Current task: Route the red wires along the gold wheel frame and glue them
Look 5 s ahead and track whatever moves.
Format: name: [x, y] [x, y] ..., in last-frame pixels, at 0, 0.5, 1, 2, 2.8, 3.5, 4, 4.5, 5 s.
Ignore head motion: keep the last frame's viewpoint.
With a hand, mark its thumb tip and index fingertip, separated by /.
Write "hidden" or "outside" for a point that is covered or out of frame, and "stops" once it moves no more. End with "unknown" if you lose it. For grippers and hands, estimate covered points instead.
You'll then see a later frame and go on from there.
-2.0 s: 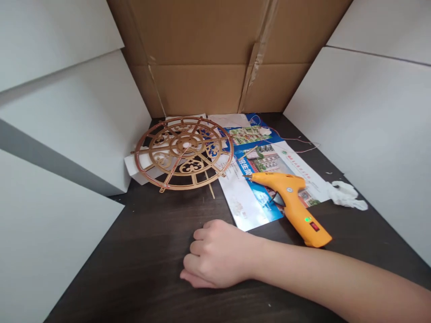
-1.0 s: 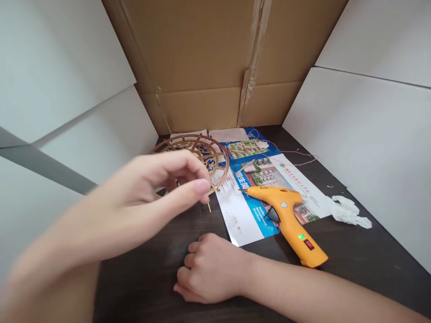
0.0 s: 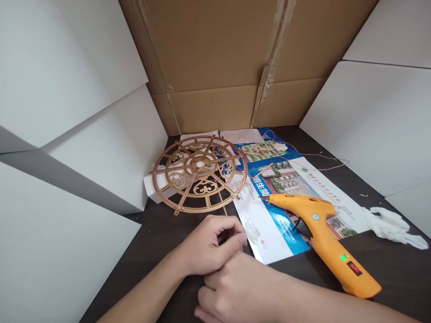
gold wheel frame with red wires: [200, 166] [200, 166] [199, 163] [195, 151] [211, 150] [221, 153] [227, 155] [226, 156] [230, 155]
left hand: [246, 239]/[243, 249] [245, 234]/[243, 247] [230, 203]/[240, 205] [221, 204]/[224, 188] [229, 217]/[230, 197] [230, 220]/[230, 206] [232, 225]/[233, 208] [234, 224]/[233, 194] [234, 227]/[232, 192]

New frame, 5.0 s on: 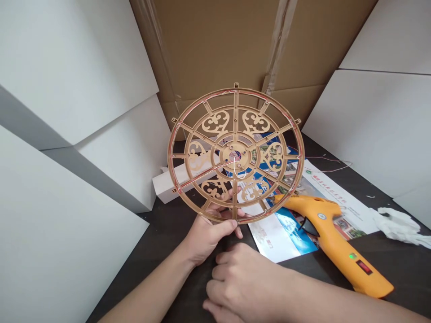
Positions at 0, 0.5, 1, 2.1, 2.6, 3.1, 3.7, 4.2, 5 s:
gold wheel frame with red wires: [235, 155] [235, 156] [229, 154] [219, 145] [228, 144] [235, 145] [243, 147] [273, 160] [276, 162]
left hand: [240, 222]/[238, 189] [241, 221]/[240, 188] [234, 215]/[232, 181] [226, 212]/[225, 184] [230, 218]/[228, 186] [236, 221]/[239, 191] [240, 222]/[249, 200] [235, 223]/[250, 227] [242, 219]/[254, 216]
right hand: [206, 308]/[222, 298] [206, 308]/[222, 300] [206, 309]/[223, 299] [225, 213]/[226, 232] [230, 215]/[235, 237] [229, 217]/[237, 237] [229, 221]/[246, 239] [233, 226]/[246, 231] [231, 225]/[247, 237]

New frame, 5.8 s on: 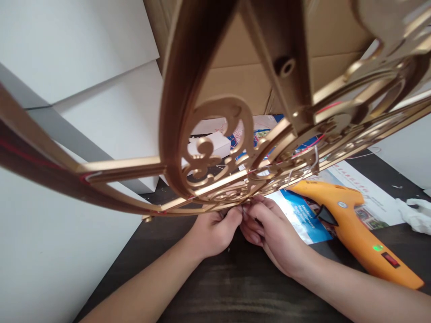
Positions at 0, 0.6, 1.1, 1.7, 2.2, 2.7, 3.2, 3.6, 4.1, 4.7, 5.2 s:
gold wheel frame with red wires: [305, 137] [308, 136] [303, 136] [305, 134] [301, 127] [303, 127] [309, 128] [312, 133] [251, 116] [270, 116] [283, 117]
left hand: [254, 207]/[265, 213] [253, 207]/[267, 206] [252, 208]/[266, 219] [245, 209]/[258, 223] [247, 211]/[274, 205] [243, 209]/[262, 216] [243, 209]/[262, 210] [241, 203]/[262, 204] [235, 195]/[252, 188] [236, 194]/[254, 191] [238, 197]/[261, 200]

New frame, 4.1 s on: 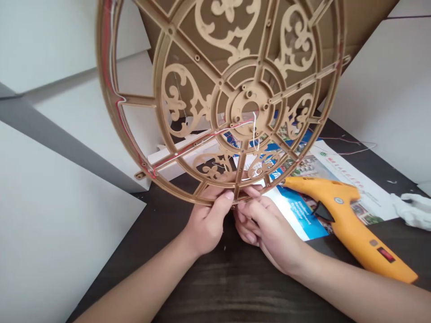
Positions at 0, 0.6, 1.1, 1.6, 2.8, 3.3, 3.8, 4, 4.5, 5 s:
gold wheel frame with red wires: [249, 109] [269, 109] [283, 110] [305, 124] [286, 112] [311, 126] [241, 114] [241, 115] [234, 124] [238, 135]
left hand: [232, 192]/[250, 185] [233, 192]/[252, 188] [236, 195]/[259, 197] [238, 198]/[258, 203] [237, 195]/[256, 202] [240, 195]/[256, 211] [230, 188]/[250, 186] [231, 188]/[251, 190] [227, 186]/[245, 183] [226, 185]/[240, 181]
right hand: [236, 204]/[248, 221] [238, 208]/[250, 219] [238, 210]/[258, 225] [240, 213]/[261, 224] [241, 212]/[254, 224] [240, 211]/[256, 225] [237, 206]/[246, 225] [236, 205]/[244, 225] [235, 207]/[240, 228] [230, 222]/[235, 240]

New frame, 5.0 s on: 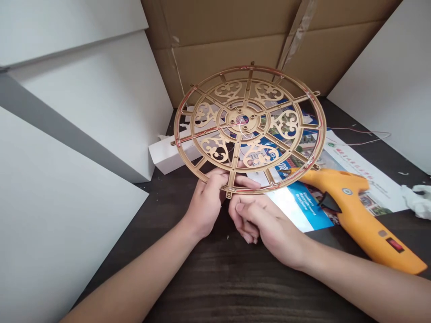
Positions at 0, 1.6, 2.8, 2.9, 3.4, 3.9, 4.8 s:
gold wheel frame with red wires: [243, 120] [237, 111] [240, 116] [237, 115] [225, 115] [246, 118] [237, 116]
left hand: [229, 174]/[244, 169] [212, 175]/[222, 191] [214, 179]/[215, 186] [213, 178]/[209, 190] [208, 176]/[203, 187] [211, 180]/[215, 192] [206, 179]/[210, 191]
right hand: [234, 211]/[239, 229] [230, 203]/[235, 226] [224, 202]/[226, 197] [226, 199]/[228, 193] [252, 175]/[238, 192] [242, 194]/[246, 214] [233, 194]/[240, 209]

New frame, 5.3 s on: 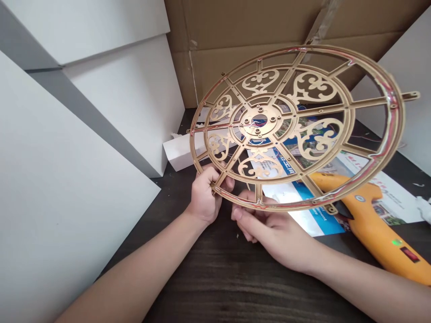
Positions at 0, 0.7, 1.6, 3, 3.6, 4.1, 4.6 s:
gold wheel frame with red wires: [259, 120] [250, 119] [248, 124] [256, 128] [316, 149] [311, 151] [312, 151]
left hand: [223, 177]/[230, 187] [221, 173]/[227, 183] [223, 175]/[230, 181] [228, 175]/[232, 185] [247, 199]/[249, 212] [246, 197]/[246, 211] [248, 197]/[243, 210]
right hand: [231, 211]/[239, 223] [228, 260]/[234, 265] [249, 186]/[246, 184] [220, 279]/[236, 275] [220, 275]/[236, 271] [219, 278]/[235, 273] [220, 277]/[235, 274]

